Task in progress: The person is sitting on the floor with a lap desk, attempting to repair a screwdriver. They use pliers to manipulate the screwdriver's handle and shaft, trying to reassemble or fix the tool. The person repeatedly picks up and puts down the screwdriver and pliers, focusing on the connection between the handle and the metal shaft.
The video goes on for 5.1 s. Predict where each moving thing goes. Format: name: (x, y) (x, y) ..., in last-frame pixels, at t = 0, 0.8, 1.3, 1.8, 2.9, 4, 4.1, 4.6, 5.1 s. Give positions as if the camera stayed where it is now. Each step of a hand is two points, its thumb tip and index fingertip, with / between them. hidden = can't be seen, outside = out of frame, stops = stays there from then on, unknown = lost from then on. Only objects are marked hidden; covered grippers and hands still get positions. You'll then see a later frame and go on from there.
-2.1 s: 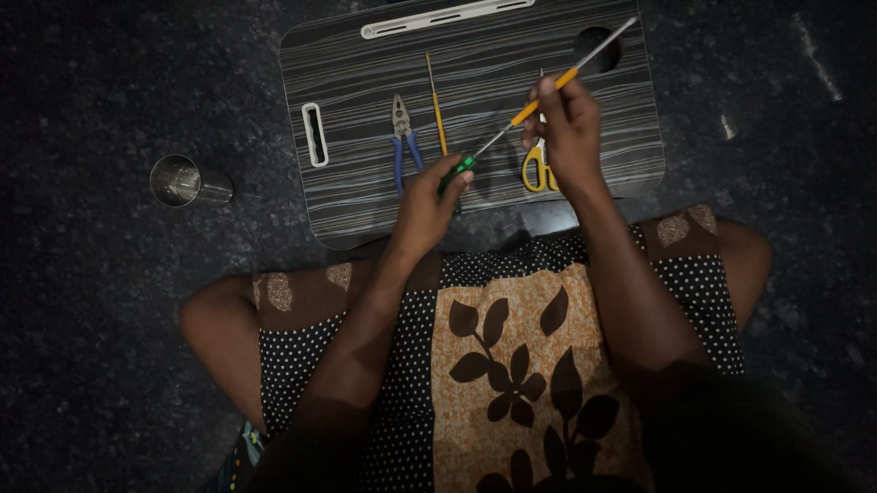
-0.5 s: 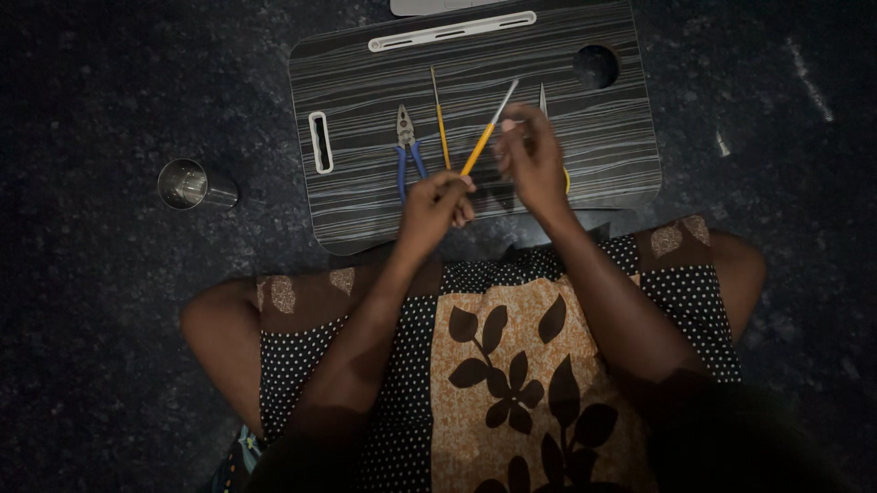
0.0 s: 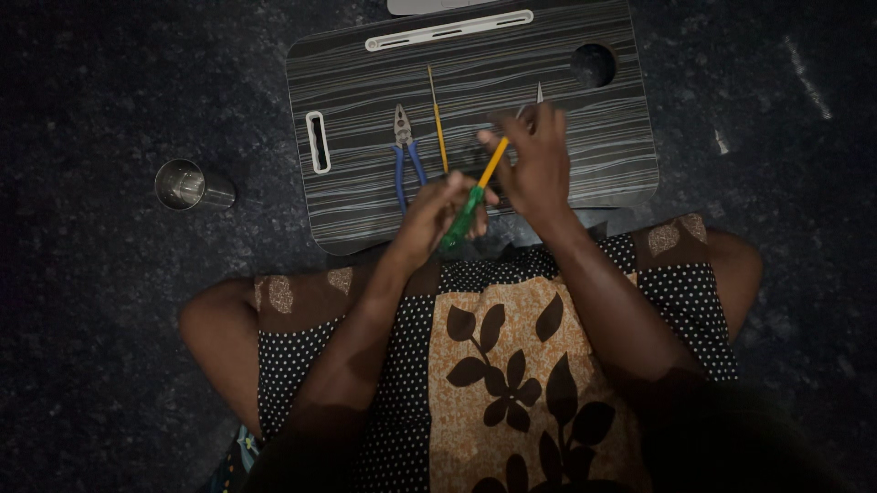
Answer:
green screwdriver handle: (462, 219) (390, 153) (400, 173) (395, 169) hidden hidden hidden hidden (491, 181)
screwdriver shaft with thick yellow sleeve: (497, 156) (452, 171) (468, 143) (473, 141) (499, 147) (493, 140) (493, 140) (499, 128) (527, 108)
left hand: (454, 174)/(490, 201) (435, 160)/(440, 146) (445, 162)/(440, 147) (440, 153)/(436, 141) (470, 183)/(475, 180) (466, 176)/(470, 193) (466, 174)/(470, 195) (464, 173)/(474, 178) (493, 196)/(490, 204)
right hand: (481, 139)/(491, 122) (456, 184)/(465, 174) (486, 150)/(490, 131) (518, 126)/(514, 110) (547, 97)/(537, 95) (514, 113)/(511, 115) (507, 119)/(504, 121) (489, 133)/(483, 146) (516, 111)/(511, 134)

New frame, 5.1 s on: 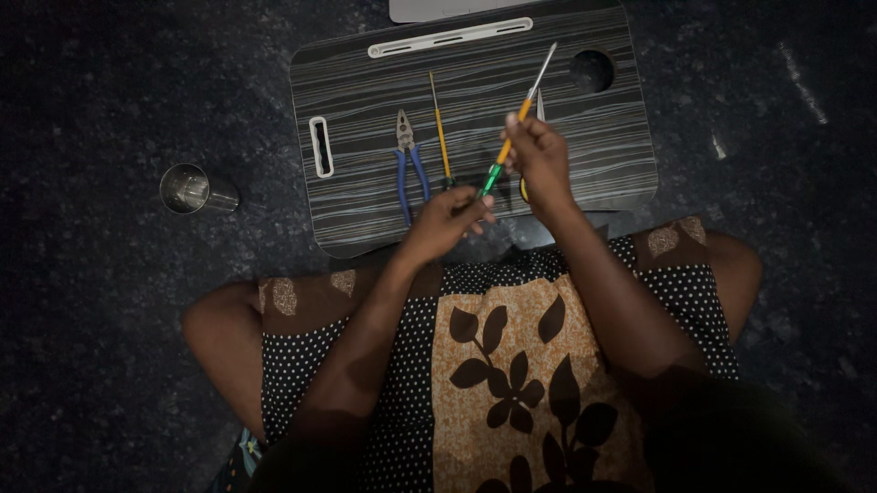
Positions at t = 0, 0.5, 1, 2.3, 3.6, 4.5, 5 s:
green screwdriver handle: (486, 188) (483, 182) (472, 186) (463, 181) (454, 190) (458, 178) (471, 185)
screwdriver shaft with thick yellow sleeve: (521, 116) (522, 126) (619, 95) (519, 118) (500, 133) (481, 129) (504, 116)
left hand: (488, 203)/(486, 211) (485, 189)/(489, 196) (481, 192)/(483, 185) (470, 187)/(475, 183) (466, 188)/(460, 173) (467, 179)/(470, 187) (485, 203)/(475, 208)
right hand: (510, 119)/(506, 142) (517, 118)/(506, 141) (641, 77)/(619, 93) (509, 120)/(498, 138) (482, 141)/(477, 155) (464, 160)/(466, 176) (483, 146)/(491, 165)

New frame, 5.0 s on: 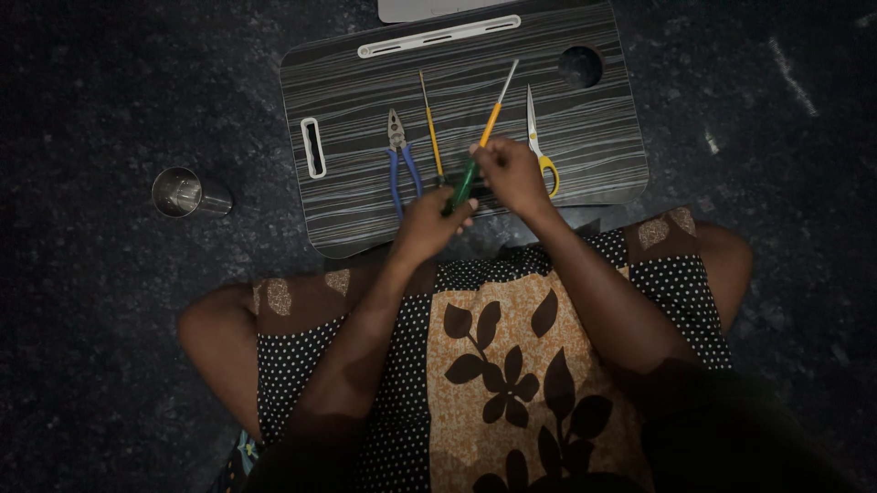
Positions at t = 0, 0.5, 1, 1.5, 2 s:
green screwdriver handle: (462, 188) (481, 203) stops
screwdriver shaft with thick yellow sleeve: (492, 120) (486, 134) (480, 137) (478, 135) (473, 136)
right hand: (473, 150)/(481, 169) (476, 166)/(490, 175) stops

